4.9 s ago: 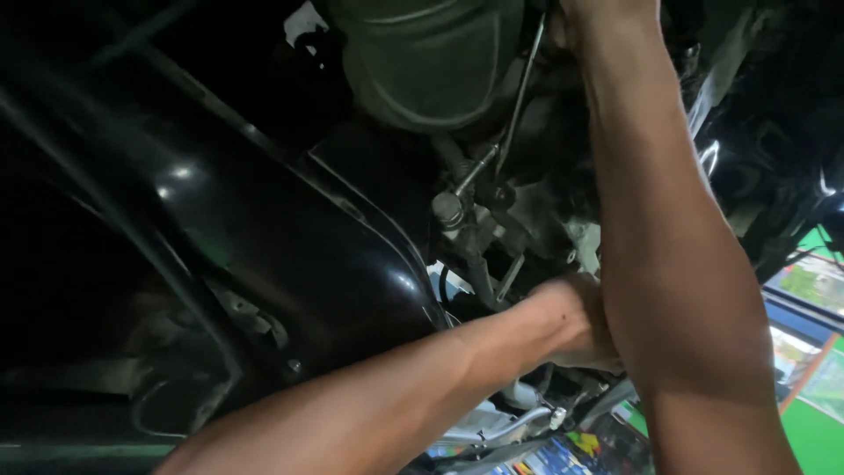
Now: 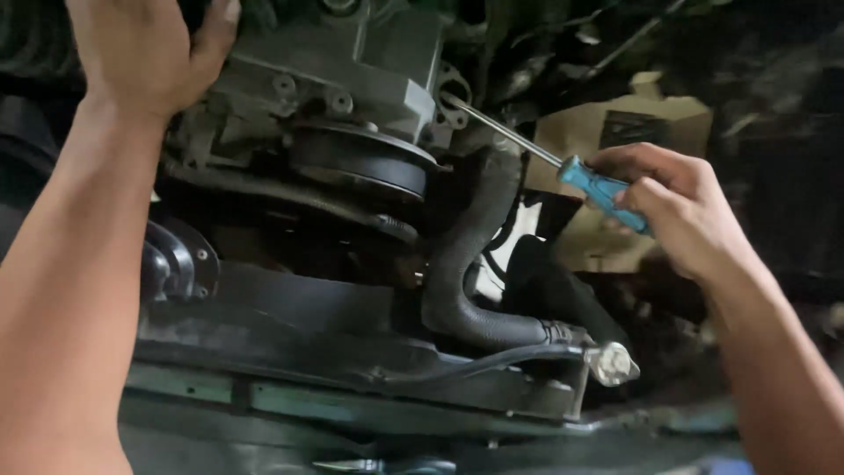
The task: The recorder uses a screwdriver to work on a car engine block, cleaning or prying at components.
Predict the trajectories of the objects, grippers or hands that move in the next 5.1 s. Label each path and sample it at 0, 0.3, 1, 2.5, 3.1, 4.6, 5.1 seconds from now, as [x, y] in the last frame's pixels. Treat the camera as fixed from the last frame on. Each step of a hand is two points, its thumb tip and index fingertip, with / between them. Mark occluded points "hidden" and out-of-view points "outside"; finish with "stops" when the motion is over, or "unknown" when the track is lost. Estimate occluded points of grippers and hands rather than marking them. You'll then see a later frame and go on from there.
blue-handled flathead screwdriver: [551, 160] [566, 188] [552, 181] [543, 190] [566, 228] [551, 159] [528, 162]
right hand: [615, 195]/[592, 160] [604, 221]/[606, 202] [580, 212]/[599, 192] [575, 218]/[602, 210] [596, 249]/[609, 242] [615, 171]/[621, 164] [565, 184]/[585, 177]

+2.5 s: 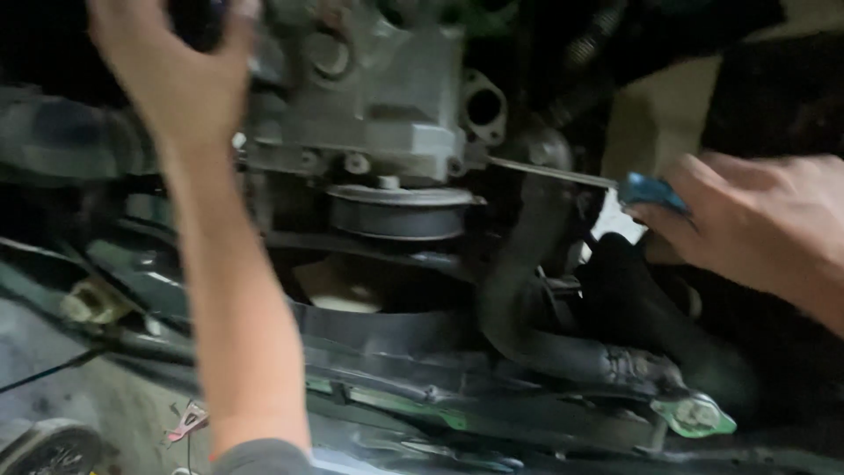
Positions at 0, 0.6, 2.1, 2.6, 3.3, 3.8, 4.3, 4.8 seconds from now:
blue-handled flathead screwdriver: [600, 182] [669, 195] [606, 144] [589, 140] [580, 149] [577, 136] [578, 136] [579, 127]
right hand: [643, 218]/[686, 201] [711, 225]/[735, 214] [695, 158]/[715, 139] [635, 167]/[678, 144] [631, 168]/[667, 156] [635, 164]/[661, 140] [629, 152]/[659, 148] [633, 144]/[646, 134]

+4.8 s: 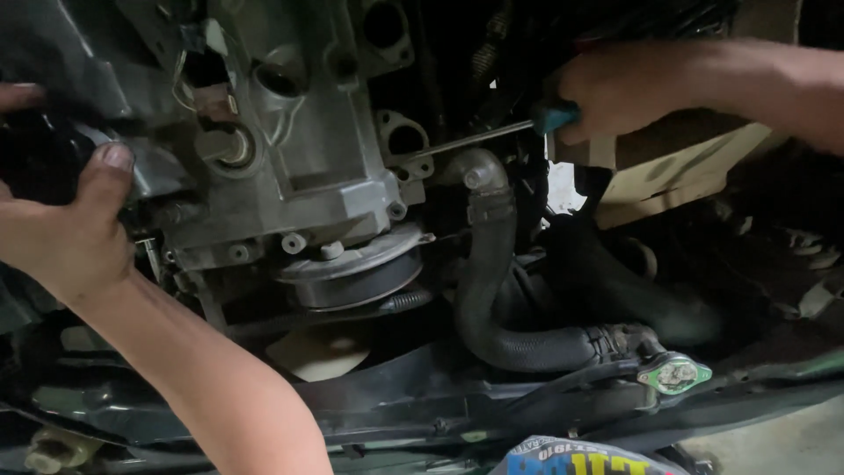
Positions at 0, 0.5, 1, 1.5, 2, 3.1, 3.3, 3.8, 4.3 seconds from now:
blue-handled flathead screwdriver: [508, 131] [515, 145] [734, 243] [691, 300] [698, 312] [723, 249] [716, 249] [704, 270] [729, 307]
left hand: [127, 167]/[56, 117] [119, 162]/[51, 119] [122, 141]/[50, 100] [125, 143]/[33, 100] [249, 418]/[213, 423] [329, 450]/[317, 462] [332, 452]/[319, 463] [326, 440]/[319, 446] [327, 439]/[322, 443]
right hand: [562, 138]/[571, 122] [579, 160]/[597, 135] [753, 289]/[751, 274] [697, 344]/[729, 330] [703, 358]/[729, 343] [699, 307]/[735, 316] [699, 309]/[733, 314] [692, 328]/[726, 320] [719, 365]/[741, 359]

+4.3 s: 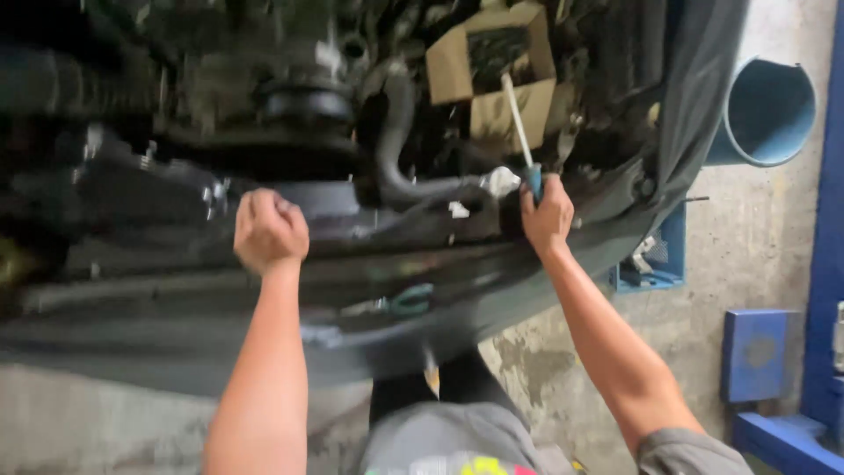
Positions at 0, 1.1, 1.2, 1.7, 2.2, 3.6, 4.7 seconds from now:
blue-handled flathead screwdriver: [524, 145] [526, 123] [526, 124] [546, 124] [638, 130] [679, 474] [793, 371]
red Nisto cardboard box of bolts: [498, 69] [491, 98] [494, 99] [501, 98] [555, 78] [655, 430] [779, 353]
left hand: [282, 209]/[278, 208] [284, 211]/[281, 207] [284, 211]/[281, 207] [285, 218]/[284, 213] [289, 214]/[288, 210] [612, 398]/[643, 383] [786, 360]/[784, 326]
right hand: [527, 188]/[538, 184] [499, 121]/[501, 135] [497, 125]/[497, 136] [512, 123]/[513, 127] [583, 139]/[581, 141] outside/[646, 468] [778, 368]/[772, 373]

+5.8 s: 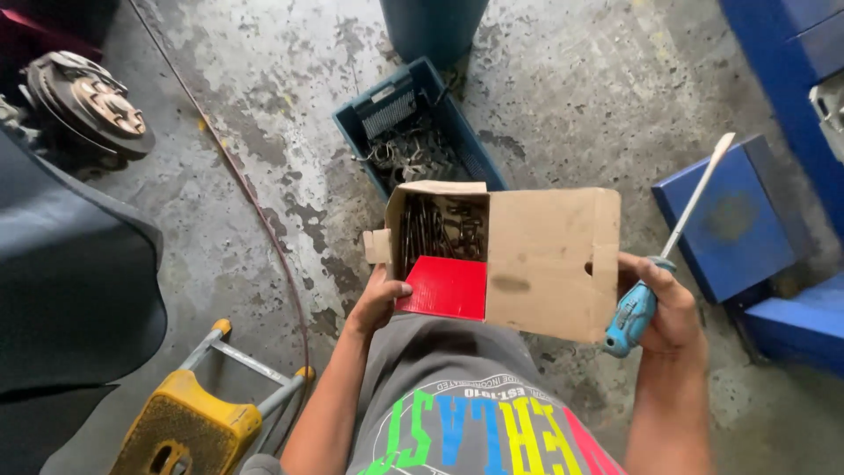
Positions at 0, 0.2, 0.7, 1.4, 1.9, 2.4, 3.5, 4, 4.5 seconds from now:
blue-handled flathead screwdriver: [667, 248] [533, 194] [482, 185] [433, 119] [429, 122] [426, 128] [428, 129] [401, 154] [414, 157]
red Nisto cardboard box of bolts: [451, 251] [398, 220] [379, 93] [401, 75] [404, 73] [405, 83] [411, 92] [410, 105] [412, 109]
metal intake manifold: [419, 158] [419, 158] [419, 158] [419, 158] [419, 158] [419, 158] [419, 158] [434, 151] [439, 149]
left hand: [403, 284]/[411, 241] [376, 268]/[372, 223] [406, 187]/[400, 153] [393, 114]/[392, 100] [394, 119]/[395, 114] [392, 124]/[387, 106] [393, 118]/[387, 114] [396, 115]/[391, 110] [392, 109]/[391, 108]
right hand: [645, 257]/[598, 252] [505, 223]/[464, 212] [459, 190]/[466, 189] [415, 128]/[420, 128] [416, 125]/[419, 133] [411, 128]/[414, 134] [417, 132]/[418, 139] [397, 158]/[419, 154] [419, 161]/[429, 157]

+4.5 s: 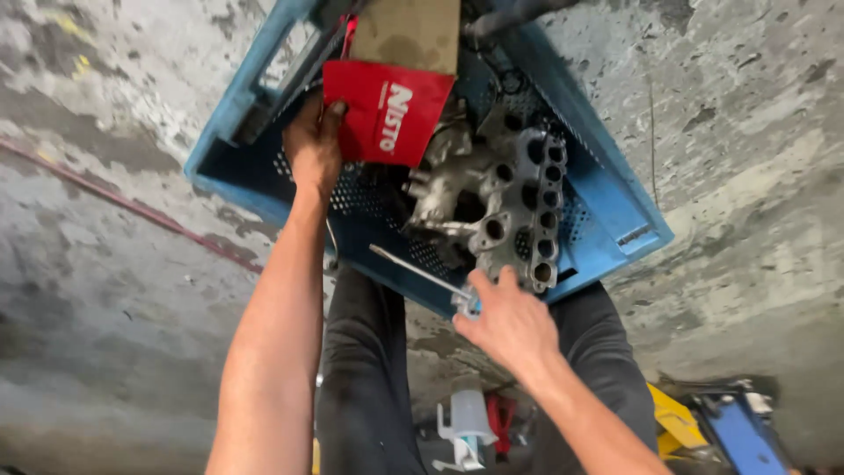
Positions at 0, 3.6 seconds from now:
red Nisto cardboard box of bolts: [393, 82] outside

